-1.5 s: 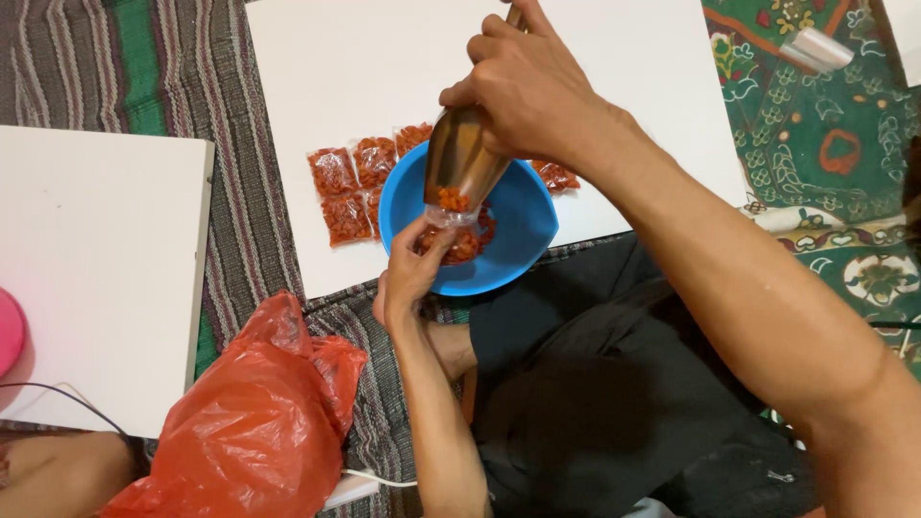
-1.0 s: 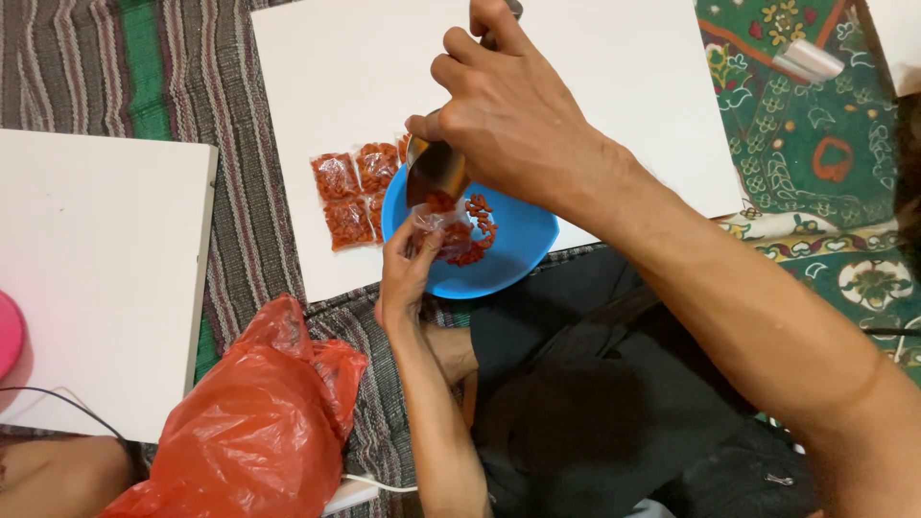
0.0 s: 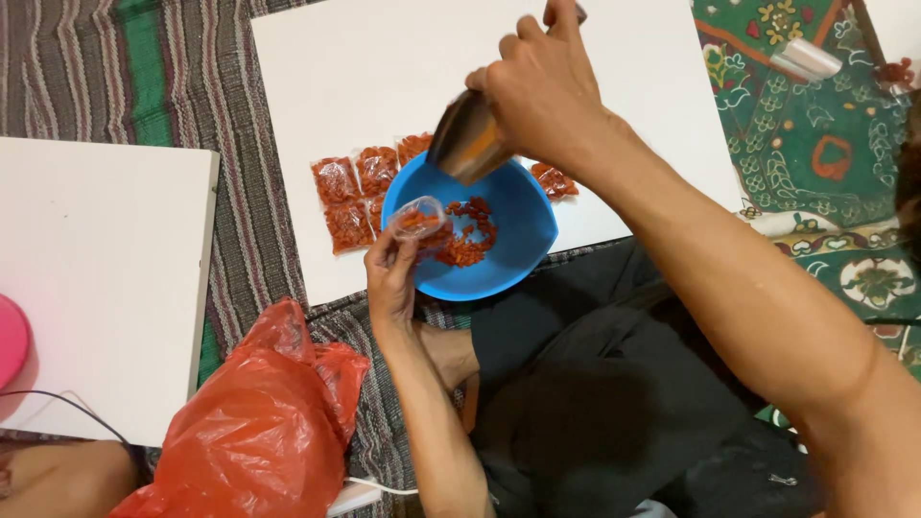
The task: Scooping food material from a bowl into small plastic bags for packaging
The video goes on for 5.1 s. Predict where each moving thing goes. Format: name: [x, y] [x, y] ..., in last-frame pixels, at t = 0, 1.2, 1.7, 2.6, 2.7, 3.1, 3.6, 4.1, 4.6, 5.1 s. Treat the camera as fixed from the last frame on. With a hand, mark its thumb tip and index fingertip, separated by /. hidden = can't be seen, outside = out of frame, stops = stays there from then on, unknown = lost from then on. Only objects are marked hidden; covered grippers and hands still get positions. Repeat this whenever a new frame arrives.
metal scoop: [469, 140] [487, 208] [487, 189] [381, 127] [381, 118] [375, 120] [489, 188] [475, 195] [469, 230] [480, 240]
small open clear plastic bag of orange snacks: [423, 226] [425, 229] [421, 235] [450, 208] [451, 208] [426, 207] [366, 240] [376, 233] stops
left hand: [417, 241]/[411, 212] [423, 233]/[413, 229] [414, 233]/[408, 225] [414, 209]/[419, 185] [412, 214]/[413, 179] [464, 225]/[447, 199] [406, 249]/[385, 233] [413, 246]/[394, 240] stops
right hand: [501, 92]/[481, 74] [493, 182]/[490, 182] [507, 179]/[506, 161] [458, 190]/[443, 172] [439, 188]/[456, 173] [446, 185]/[438, 154] [499, 157]/[507, 150] [477, 168]/[469, 165] [476, 201]/[477, 202] [488, 211]/[486, 203]

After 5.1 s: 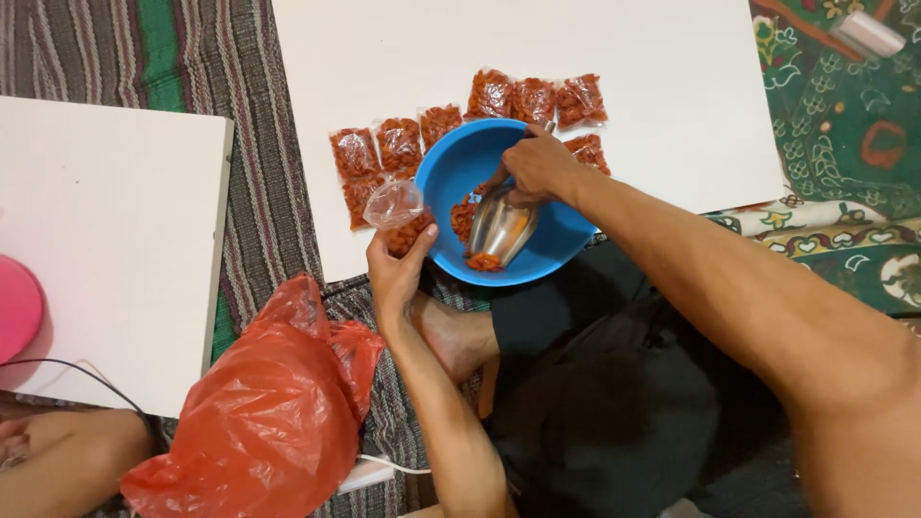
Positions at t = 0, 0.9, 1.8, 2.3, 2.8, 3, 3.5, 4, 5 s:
metal scoop: [504, 224] [530, 132] [527, 60] [497, 178] [489, 197] [493, 186] [554, 137] [576, 129] [600, 116]
small open clear plastic bag of orange snacks: [400, 217] [435, 221] [417, 232] [418, 251] [411, 244] [414, 241] [437, 229] [477, 207] [474, 202]
left hand: [441, 230]/[420, 223] [459, 244]/[443, 224] [461, 248]/[441, 211] [460, 266]/[445, 234] [455, 255]/[446, 245] [452, 250]/[444, 236] [470, 245]/[461, 218] [496, 230]/[481, 185] [498, 231]/[481, 190]
right hand: [514, 195]/[512, 185] [555, 87]/[526, 68] [591, 2]/outside [513, 153]/[499, 139] [510, 177]/[492, 166] [522, 166]/[502, 149] [596, 122]/[577, 87] [624, 100]/[597, 59] [655, 99]/[655, 37]

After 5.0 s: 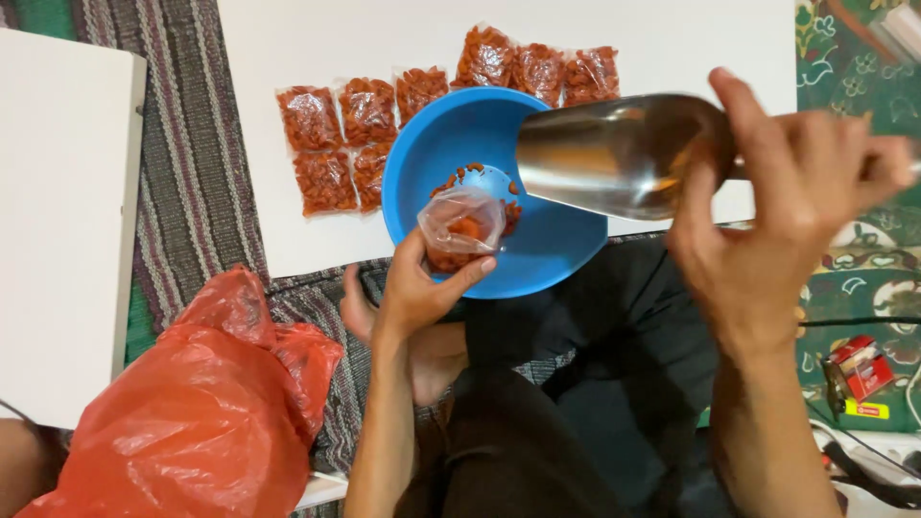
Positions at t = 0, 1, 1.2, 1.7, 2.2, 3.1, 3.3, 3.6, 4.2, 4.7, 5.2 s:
metal scoop: [630, 157] [487, 231] [505, 199] [530, 172] [478, 208] [558, 167] [556, 196] [545, 214] [501, 198] [486, 221] [486, 221]
small open clear plastic bag of orange snacks: [460, 230] [412, 253] [405, 243] [382, 242] [396, 248] [427, 243] [451, 248] [454, 252] [422, 247] [465, 282] [541, 239]
left hand: [488, 268]/[469, 216] [454, 276]/[433, 260] [445, 271]/[420, 253] [427, 263]/[404, 243] [440, 270]/[418, 253] [457, 274]/[432, 248] [476, 279]/[460, 241] [482, 280]/[462, 232] [459, 281]/[432, 257] [509, 321]/[469, 243] [370, 509]/[479, 499]
right hand: [697, 144]/[715, 75] [521, 225]/[503, 197] [547, 193]/[529, 162] [576, 178]/[561, 130] [509, 199]/[483, 171] [630, 150]/[582, 102] [645, 171]/[574, 119] [595, 219]/[522, 194] [536, 222]/[521, 162] [463, 328]/[444, 270] [539, 245]/[524, 224]

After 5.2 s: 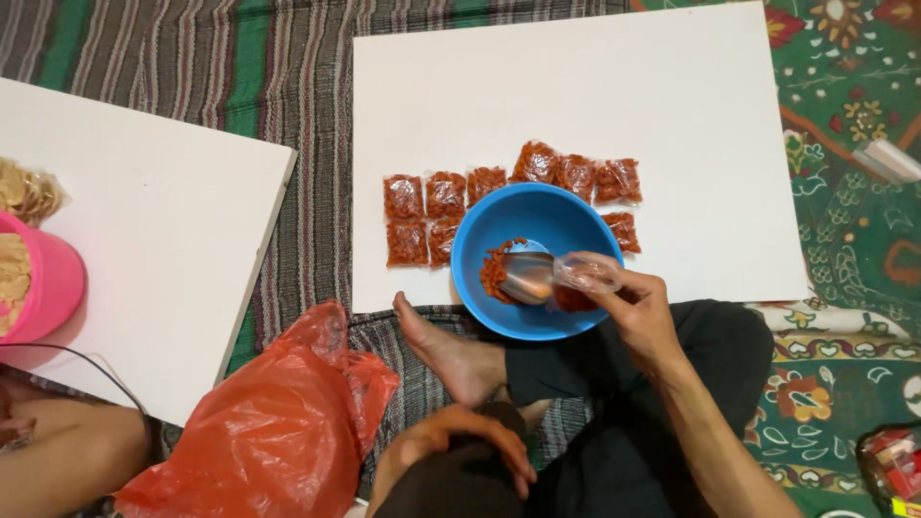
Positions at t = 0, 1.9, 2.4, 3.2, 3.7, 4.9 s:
small open clear plastic bag of orange snacks: [583, 282] [584, 285] [562, 291] [577, 307] [593, 298] [581, 288]
right hand: [581, 286]/[570, 270] [576, 284]/[572, 275] [561, 288]/[555, 275] [568, 298]/[571, 294] [586, 289]/[589, 285] [579, 280]/[582, 278]

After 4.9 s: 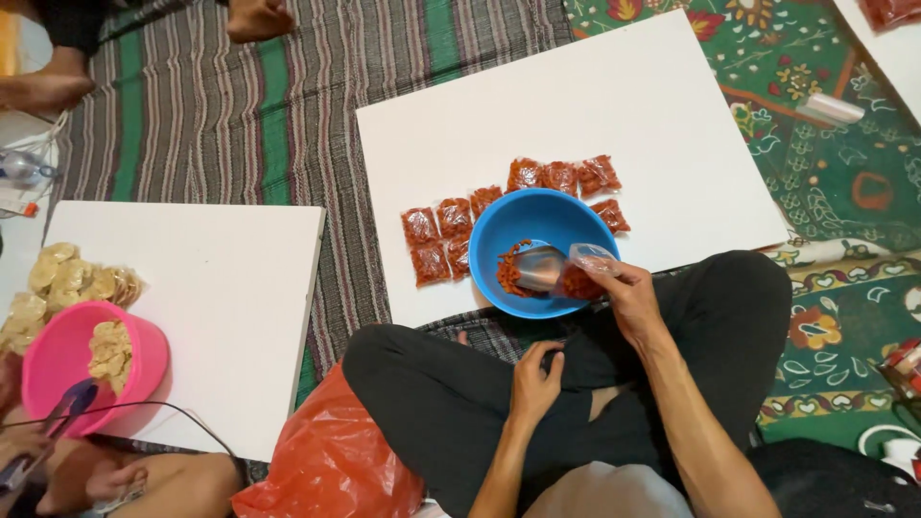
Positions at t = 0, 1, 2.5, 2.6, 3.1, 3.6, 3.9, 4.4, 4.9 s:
metal scoop: [543, 268] [543, 268] [538, 270] [545, 267] [576, 252] [572, 256] [572, 257] [563, 266] [557, 271]
small open clear plastic bag of orange snacks: [584, 275] [518, 313] [483, 329] [485, 331] [492, 318] [492, 320] [495, 323] [492, 315] [492, 315]
left hand: [560, 356]/[564, 348] [542, 324]/[538, 309] [501, 322]/[495, 324] [503, 324]/[495, 324] [509, 312]/[503, 311] [513, 317]/[503, 313] [511, 318]/[503, 314] [500, 305]/[500, 306] [498, 310]/[498, 304]
right hand: [580, 268]/[583, 266] [529, 322]/[522, 294] [567, 268]/[570, 262] [577, 266]/[578, 259] [607, 251]/[611, 247] [603, 258]/[607, 253] [603, 258]/[609, 254] [593, 267]/[599, 264] [584, 271]/[591, 269]

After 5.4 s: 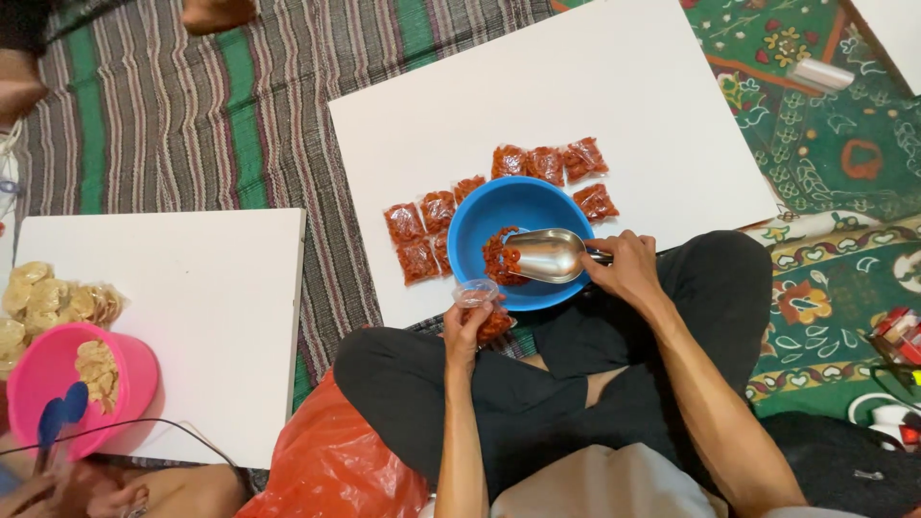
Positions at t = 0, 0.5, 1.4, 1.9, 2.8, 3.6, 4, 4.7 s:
metal scoop: [550, 255] [550, 255] [582, 224] [589, 222] [569, 216] [562, 225] [570, 213] [561, 225]
small open clear plastic bag of orange snacks: [484, 309] [485, 310] [499, 281] [518, 261] stops
left hand: [490, 302]/[491, 295] [491, 305]/[491, 296] [516, 280]/[510, 278] [540, 276]/[526, 252] [542, 268]/[522, 238] [539, 268]/[528, 248] [529, 263]/[519, 237] [532, 266]/[517, 237]
right hand: [576, 253]/[584, 251] [577, 252]/[585, 251] [617, 233]/[621, 219] [632, 216]/[629, 202] [607, 210]/[595, 199] [601, 220]/[589, 209] [611, 212]/[601, 194] [602, 225]/[595, 205]

